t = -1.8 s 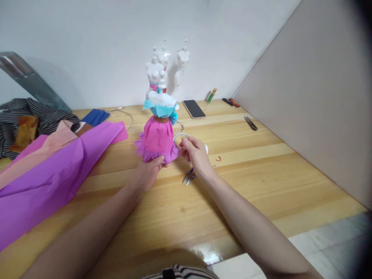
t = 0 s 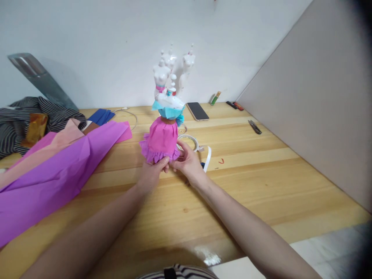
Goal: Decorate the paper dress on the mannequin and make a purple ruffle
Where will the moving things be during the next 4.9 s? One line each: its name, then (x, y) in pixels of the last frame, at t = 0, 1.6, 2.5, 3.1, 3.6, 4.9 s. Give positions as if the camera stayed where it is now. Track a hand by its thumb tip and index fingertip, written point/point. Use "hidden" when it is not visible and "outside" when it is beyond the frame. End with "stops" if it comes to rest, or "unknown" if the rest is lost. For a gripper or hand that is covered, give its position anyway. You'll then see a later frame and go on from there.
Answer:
left hand: (169, 157)/(165, 162) (169, 159)/(167, 164) (167, 168)/(167, 158) (156, 158)/(154, 159) (150, 155)/(154, 156) (148, 152)/(150, 155)
right hand: (169, 162)/(171, 140) (176, 162)/(170, 144) (192, 147)/(187, 134) (164, 80)/(163, 76) (194, 112)/(195, 99) (167, 165)/(171, 167)

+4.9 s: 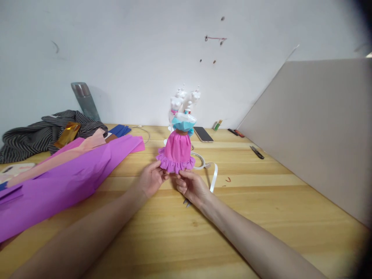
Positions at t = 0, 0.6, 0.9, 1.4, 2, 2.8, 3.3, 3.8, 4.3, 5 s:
left hand: (162, 160)/(164, 162) (158, 155)/(162, 160) (158, 158)/(161, 160) (154, 160)/(158, 161) (143, 156)/(149, 158) (159, 157)/(164, 156) (161, 159)/(164, 159) (166, 166)/(164, 163) (167, 167)/(164, 164) (163, 164)/(164, 161)
right hand: (179, 172)/(183, 175) (180, 169)/(177, 176) (188, 185)/(201, 191) (190, 108)/(178, 109) (181, 104)/(185, 109) stops

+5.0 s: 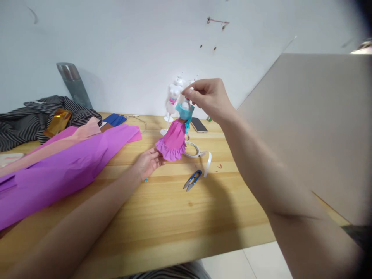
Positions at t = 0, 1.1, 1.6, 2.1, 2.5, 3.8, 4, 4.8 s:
white tape roll: (191, 150) (191, 150) (191, 150) (191, 150) (191, 150) (191, 150) (191, 150) (207, 159)
long white tape backing strip: (208, 163) (208, 163) (208, 163) (213, 153) (229, 139) hidden hidden hidden
left hand: (161, 153)/(162, 149) (164, 155)/(162, 149) (166, 157)/(164, 149) (170, 164)/(168, 161) (173, 166)/(169, 165) (174, 160)/(171, 162) (174, 166)/(172, 167) (187, 174)/(185, 181)
right hand: (185, 93)/(183, 97) (173, 89)/(173, 93) (206, 136)/(200, 137) (221, 155)/(220, 157) (227, 149)/(225, 146) unknown

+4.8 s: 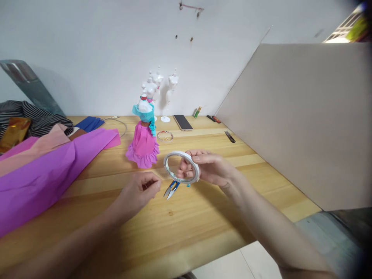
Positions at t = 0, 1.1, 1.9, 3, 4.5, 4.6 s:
white tape roll: (181, 167) (178, 168) (176, 138) (177, 147) (167, 156) (165, 164)
left hand: (161, 185)/(161, 192) (176, 190)/(169, 198) (157, 188)/(161, 195) (155, 183)/(152, 178) (158, 191)/(159, 186) (159, 200)/(159, 199)
right hand: (193, 161)/(186, 165) (194, 163)/(189, 167) (191, 128)/(192, 131) (195, 146)/(192, 149) (160, 182)/(160, 183) (160, 191)/(159, 191)

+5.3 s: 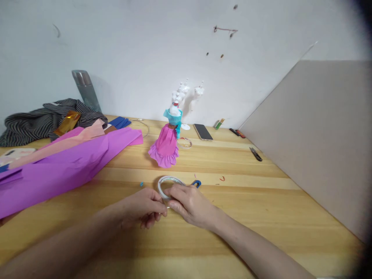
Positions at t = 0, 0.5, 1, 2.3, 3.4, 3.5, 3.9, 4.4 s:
white tape roll: (171, 188) (172, 190) (174, 191) (176, 188) (170, 181) stops
blue thread snips: (195, 184) (195, 184) (195, 184) (195, 184) (185, 199) (184, 201) (182, 204) (182, 204)
left hand: (168, 213)/(162, 216) (165, 204)/(154, 209) (162, 195)/(156, 202) (165, 186)/(160, 197) (166, 186)/(168, 195) (166, 186)/(168, 195) (166, 185)/(167, 194) (170, 190)/(167, 201)
right hand: (168, 203)/(167, 202) (184, 203)/(168, 198) (184, 202)/(171, 191) (191, 192)/(181, 172) (183, 187)/(176, 204) (179, 190)/(174, 205) (177, 196)/(173, 208) (179, 196)/(175, 208)

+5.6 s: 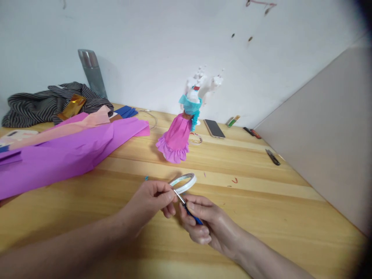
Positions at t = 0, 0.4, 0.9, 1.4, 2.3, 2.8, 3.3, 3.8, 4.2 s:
white tape roll: (183, 184) (184, 185) (202, 171) (206, 161) (204, 163) hidden hidden hidden hidden
blue thread snips: (189, 210) (216, 195) (224, 170) (222, 165) (192, 192) stops
small cut piece of white tape: hidden hidden (171, 185) (162, 168) (169, 182) (177, 177) (172, 171) (172, 152) (170, 170)
left hand: (183, 195)/(176, 205) (179, 198)/(173, 209) (170, 182)/(167, 190) (163, 166)/(158, 175) (173, 182)/(166, 191) (160, 157)/(160, 159) (170, 159)/(166, 161) (168, 162)/(163, 165) (163, 154)/(162, 162)
right hand: (185, 203)/(185, 215) (207, 208)/(189, 178) (219, 176)/(214, 176) (212, 166)/(210, 163) (172, 178)/(175, 187) (183, 170)/(190, 179) (177, 165)/(180, 171) (178, 151)/(180, 157) (177, 165)/(181, 172)

